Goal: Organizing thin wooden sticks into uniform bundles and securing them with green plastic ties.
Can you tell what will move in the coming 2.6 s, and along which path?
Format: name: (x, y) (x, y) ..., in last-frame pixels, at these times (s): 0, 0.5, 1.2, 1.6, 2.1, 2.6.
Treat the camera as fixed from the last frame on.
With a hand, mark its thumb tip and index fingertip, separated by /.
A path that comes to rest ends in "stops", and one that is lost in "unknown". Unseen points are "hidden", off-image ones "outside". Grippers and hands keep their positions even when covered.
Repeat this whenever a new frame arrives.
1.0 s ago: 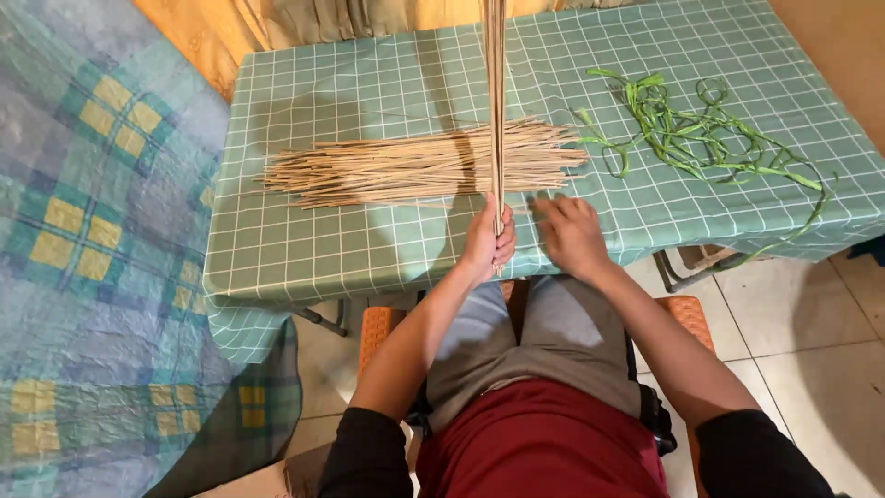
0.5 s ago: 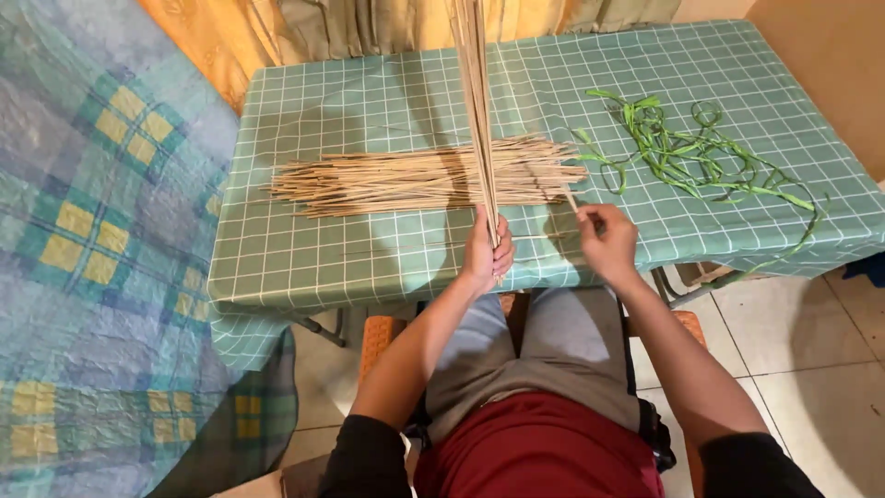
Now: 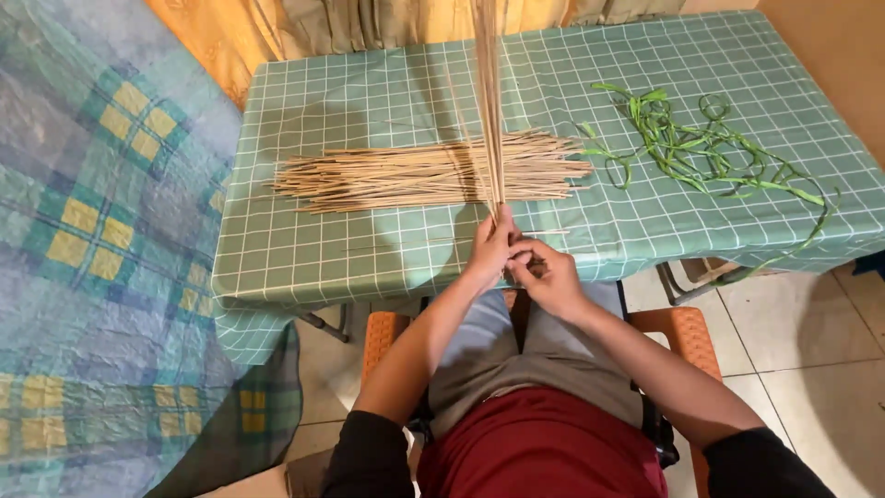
single thin wooden stick: (469, 149) (475, 132) hidden hidden hidden hidden
single thin wooden stick: (454, 239) (454, 239) (547, 158) (495, 147) (460, 151) hidden
left hand: (502, 205)/(511, 231) (506, 203)/(508, 225) (484, 199)/(502, 230) (514, 212)/(507, 229) (505, 202)/(506, 231) (488, 200)/(509, 225)
right hand: (509, 264)/(510, 251) (505, 274)/(525, 253) (576, 219)/(572, 217) (509, 260)/(514, 263) (502, 286)/(516, 279) (494, 291)/(525, 274)

